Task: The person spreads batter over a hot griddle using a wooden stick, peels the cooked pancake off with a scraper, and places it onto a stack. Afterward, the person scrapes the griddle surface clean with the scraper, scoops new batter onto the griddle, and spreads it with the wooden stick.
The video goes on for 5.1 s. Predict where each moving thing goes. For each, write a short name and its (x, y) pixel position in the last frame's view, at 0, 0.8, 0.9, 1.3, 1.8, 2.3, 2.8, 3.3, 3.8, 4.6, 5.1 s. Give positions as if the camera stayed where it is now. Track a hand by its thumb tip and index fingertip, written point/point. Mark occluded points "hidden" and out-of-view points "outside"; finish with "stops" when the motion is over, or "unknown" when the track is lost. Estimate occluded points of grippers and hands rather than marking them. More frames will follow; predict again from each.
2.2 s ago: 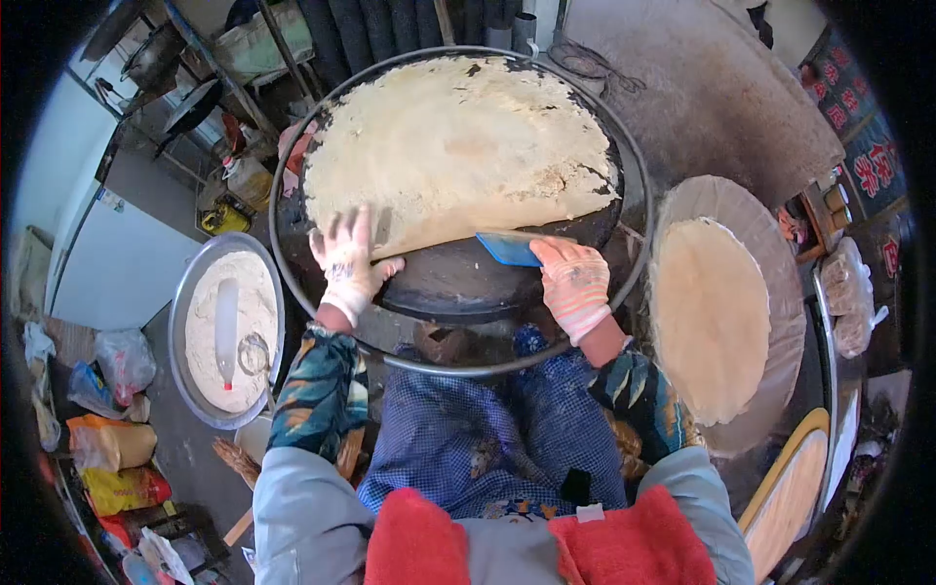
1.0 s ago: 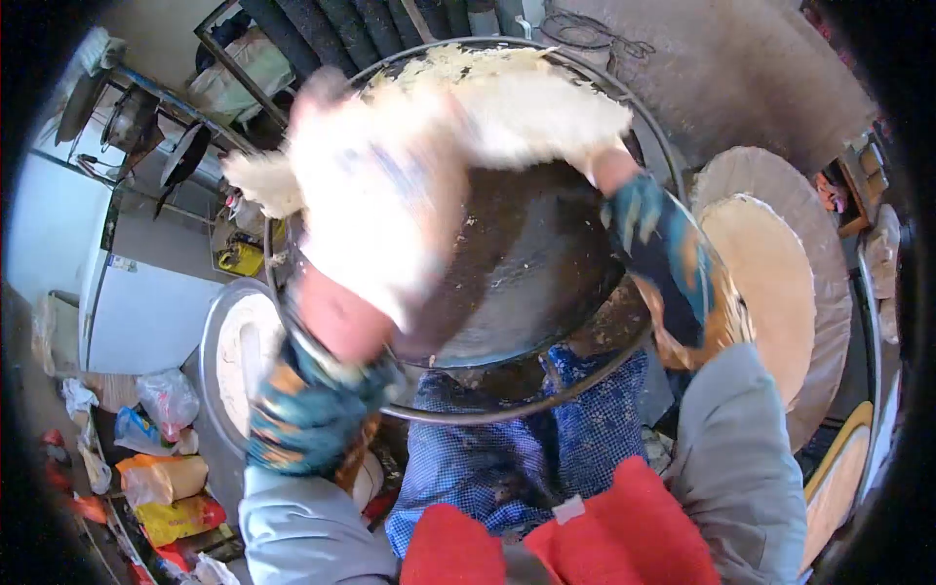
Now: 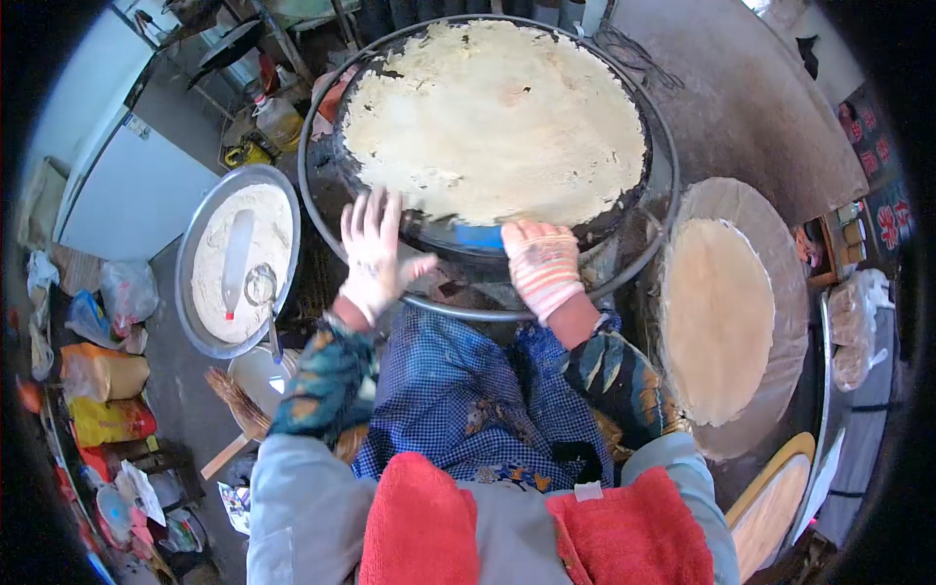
large thin pancake: (494, 120) (457, 74) (453, 63) (466, 86) (516, 127) (512, 131) (521, 133) (612, 225) (828, 227) (723, 325) (717, 323)
blue scraper: (483, 234) (415, 160) (416, 135) (545, 293) (651, 456) (674, 469) stops
left hand: (436, 262)/(403, 197) (501, 125)/(502, 115) (505, 110)/(508, 96) (540, 134)/(541, 136) (501, 222)/(502, 171) (508, 217)/(489, 167) (493, 227)/(485, 172) (448, 280)/(433, 235) (417, 306)/(404, 292) (371, 297)/(367, 283) (608, 382)/(605, 345)
right hand: (515, 246)/(511, 232) (472, 171)/(463, 163) (459, 140)/(452, 133) (527, 104)/(522, 95) (644, 476)/(662, 461) (650, 471)/(668, 472) (671, 280)/(645, 276) (752, 247)/(748, 243) (859, 210)/(860, 214) (674, 365)/(673, 363) (674, 435)/(678, 429)

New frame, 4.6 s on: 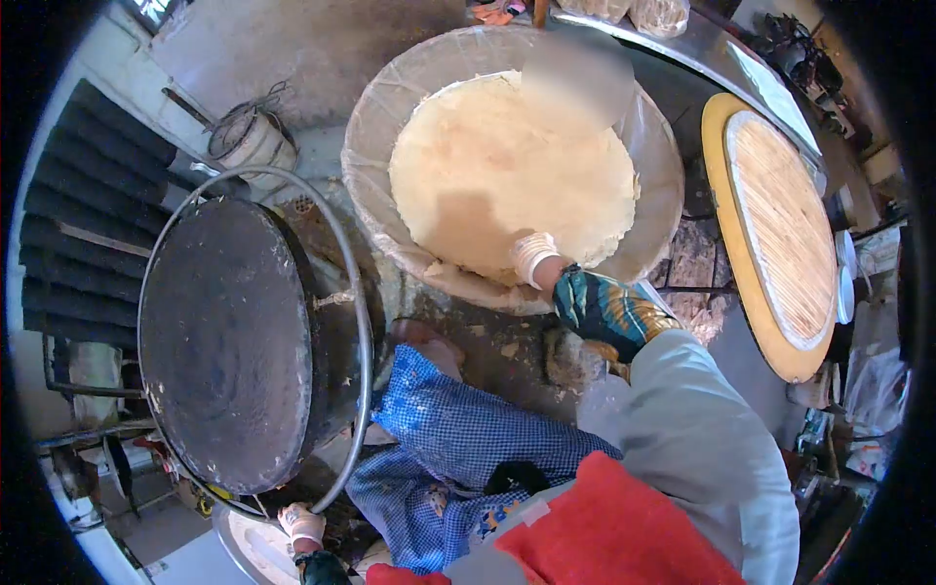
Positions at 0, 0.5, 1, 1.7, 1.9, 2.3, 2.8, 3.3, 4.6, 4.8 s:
large thin pancake: (512, 175) (497, 190) stops
blue scraper: (634, 337) (634, 337) (634, 337) (632, 346) (629, 380) (509, 447) (277, 492) (259, 501) (223, 444) (242, 244)
left hand: (320, 514)/(310, 509) (426, 442)/(386, 428) outside outside outside outside (310, 571)/(293, 562) (223, 508)/(233, 496) (359, 508)/(332, 501) (361, 504)/(333, 497)
right hand: (522, 264)/(521, 260) (575, 341)/(573, 330) (628, 346)/(659, 319) (630, 360)/(644, 334) (641, 374)/(646, 357) (557, 398)/(550, 379) (285, 453)/(282, 454) (273, 467)/(274, 467) (240, 428)/(235, 417) (264, 262)/(274, 254)

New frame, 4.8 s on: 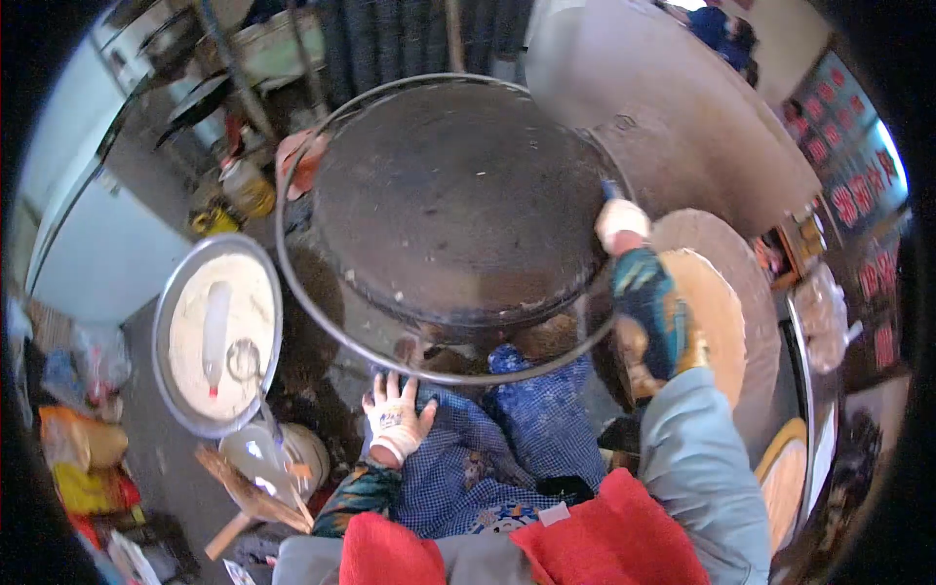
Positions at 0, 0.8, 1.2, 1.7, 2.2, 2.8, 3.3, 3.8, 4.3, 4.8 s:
blue scraper: (613, 196) (680, 502) (658, 487) stops
long flat wooden spreading stick: (298, 469) (298, 469) (298, 469) (298, 469) (279, 458) (390, 283) (469, 289) (475, 320) (450, 340) (546, 234)
metal ladle with blue handle: (256, 385) (256, 385) (256, 385) (256, 385) (256, 385) (250, 393) (254, 325) (272, 373) (247, 434) (282, 358)
left hand: (433, 407)/(411, 377) (446, 429)/(432, 393) (446, 510)/(422, 478) (427, 517)/(400, 490) (332, 535)/(363, 539) (262, 411)/(270, 415) (253, 351)/(249, 347) (276, 399)/(282, 409) (249, 453)/(257, 462) (289, 445)/(294, 417)
right hand: (605, 220)/(610, 224) (660, 517)/(674, 510) (640, 481)/(661, 482) (347, 458)/(349, 441) (355, 457)/(354, 421) (447, 433)/(445, 439) (490, 436)/(481, 439) (479, 464)/(476, 461) (477, 452)/(477, 454) (531, 338)/(537, 341)

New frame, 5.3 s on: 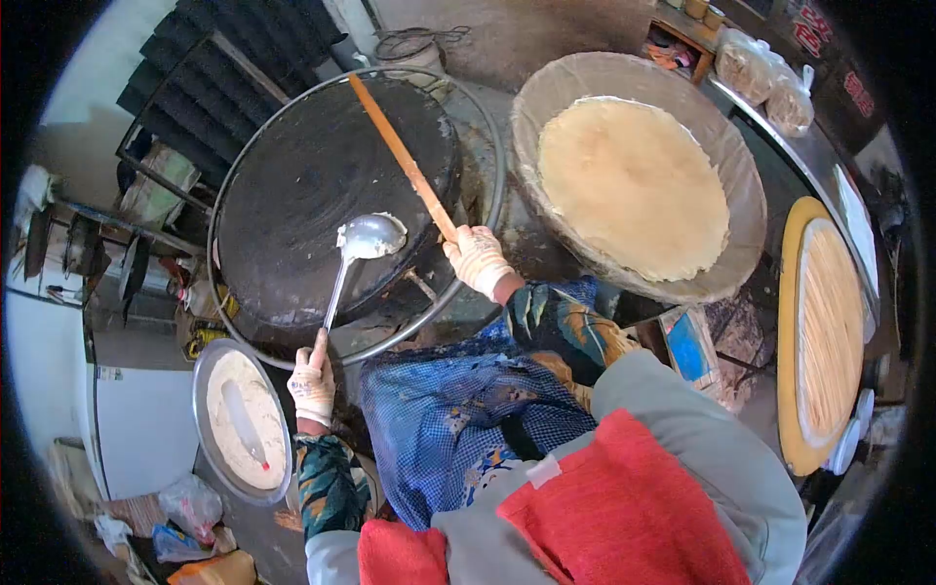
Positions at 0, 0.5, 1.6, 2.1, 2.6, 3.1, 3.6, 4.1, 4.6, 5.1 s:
long flat wooden spreading stick: (404, 158) (399, 165) (367, 230) (347, 263) (361, 218) (387, 196) (357, 256) (380, 200) (387, 205) (362, 235)
metal ladle with blue handle: (344, 275) (332, 266) (284, 453) (290, 464) stops
left hand: (323, 361)/(322, 330) (332, 364)/(323, 332) (304, 474)/(294, 464) (410, 356)/(382, 338) (409, 356)/(377, 339) (399, 362)/(368, 345) (363, 365)/(340, 356) (331, 374)/(317, 360) (382, 359)/(349, 342) (399, 368)/(367, 351)
right hand: (447, 245)/(459, 241) (445, 249)/(454, 244) (456, 259)/(473, 256) (445, 263)/(464, 254) (456, 242)/(472, 236) (472, 230)/(488, 227) (457, 258)/(475, 254) (466, 231)/(484, 223) (478, 242)/(493, 236) (465, 244)/(483, 242)

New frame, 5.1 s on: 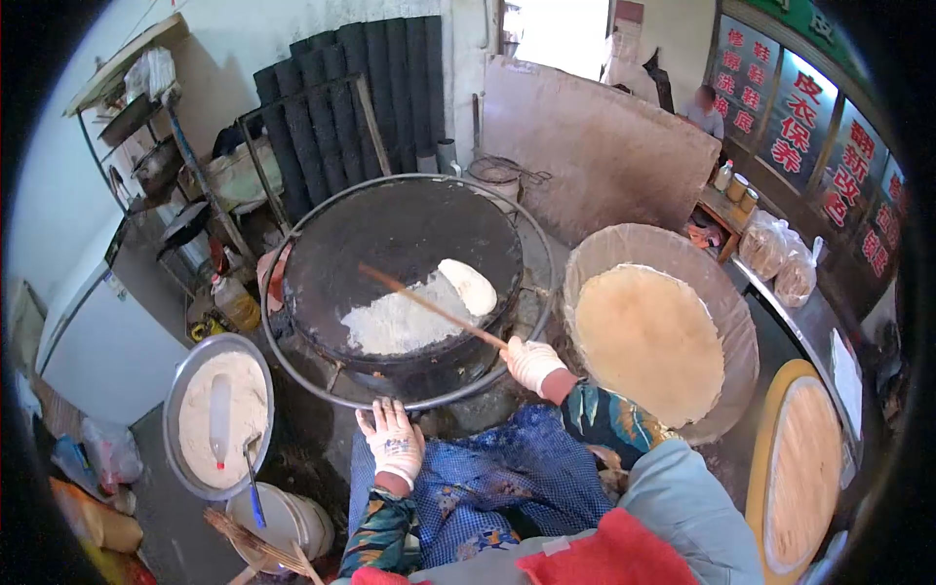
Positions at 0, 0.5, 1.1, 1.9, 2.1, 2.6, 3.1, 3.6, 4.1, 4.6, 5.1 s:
long flat wooden spreading stick: (434, 307) (467, 287) (466, 302) (440, 306) (472, 286) (452, 303) (471, 290) (457, 300) (439, 293) (464, 287) (431, 323)
round black rotating griddle with ring rail: (404, 272) (396, 279) (386, 287) (387, 290) (394, 295) (396, 285) (395, 296) (396, 292) (395, 284) stops
left hand: (415, 427)/(395, 402) (373, 420)/(356, 400) (386, 413)/(371, 392) (384, 418)/(366, 400) (369, 415)/(353, 397) (330, 406)/(319, 387) (436, 425)/(421, 402) (404, 424)/(389, 403) (361, 418)/(348, 399) (411, 427)/(397, 404) (382, 426)/(374, 404)
right hand: (509, 346)/(522, 351) (518, 338)/(531, 339) (523, 358)/(536, 356) (517, 343)/(533, 345) (523, 335)/(537, 337) (519, 343)/(535, 345) (522, 337)/(537, 340) (516, 345)/(531, 349) (508, 339)/(523, 340) (518, 340)/(532, 341) (509, 355)/(524, 357)

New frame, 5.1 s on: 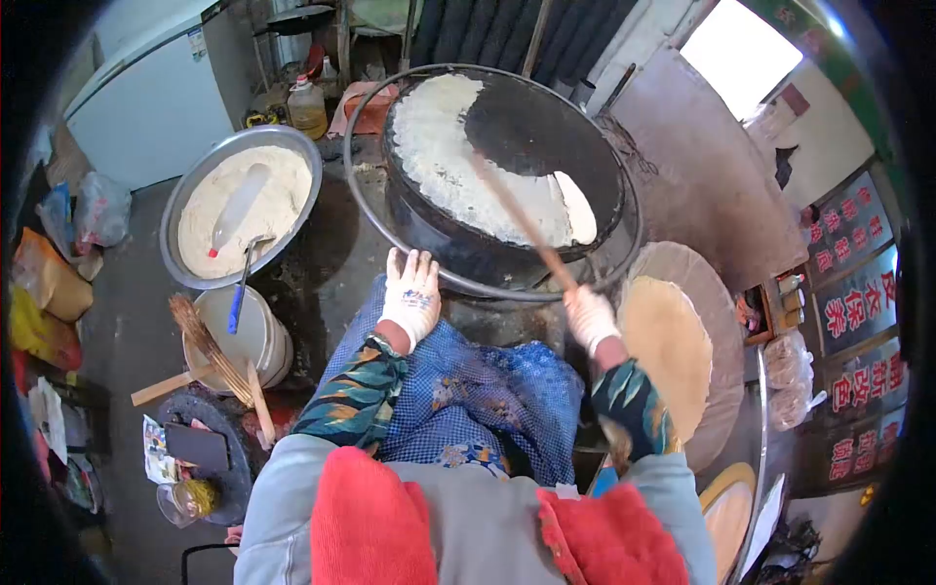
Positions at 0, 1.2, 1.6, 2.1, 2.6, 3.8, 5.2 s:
long flat wooden spreading stick: (522, 219) (570, 209) (544, 206) (576, 215) (534, 221) (587, 223) (570, 240)
round black rotating griddle with ring rail: (505, 164) (518, 165) (510, 166) (505, 167) (504, 166) (536, 175) (530, 176)
left hand: (429, 286)/(432, 261) (453, 297)/(449, 267) (426, 276)/(421, 250) (389, 247)/(388, 222) (464, 310)/(464, 277) (388, 254)/(386, 224) (399, 263)/(402, 235)
right hand: (574, 290)/(583, 300) (587, 280)/(593, 292) (589, 280)/(596, 287) (597, 288)/(605, 298) (580, 284)/(589, 293) (586, 286)/(586, 290) (583, 302)/(581, 306)

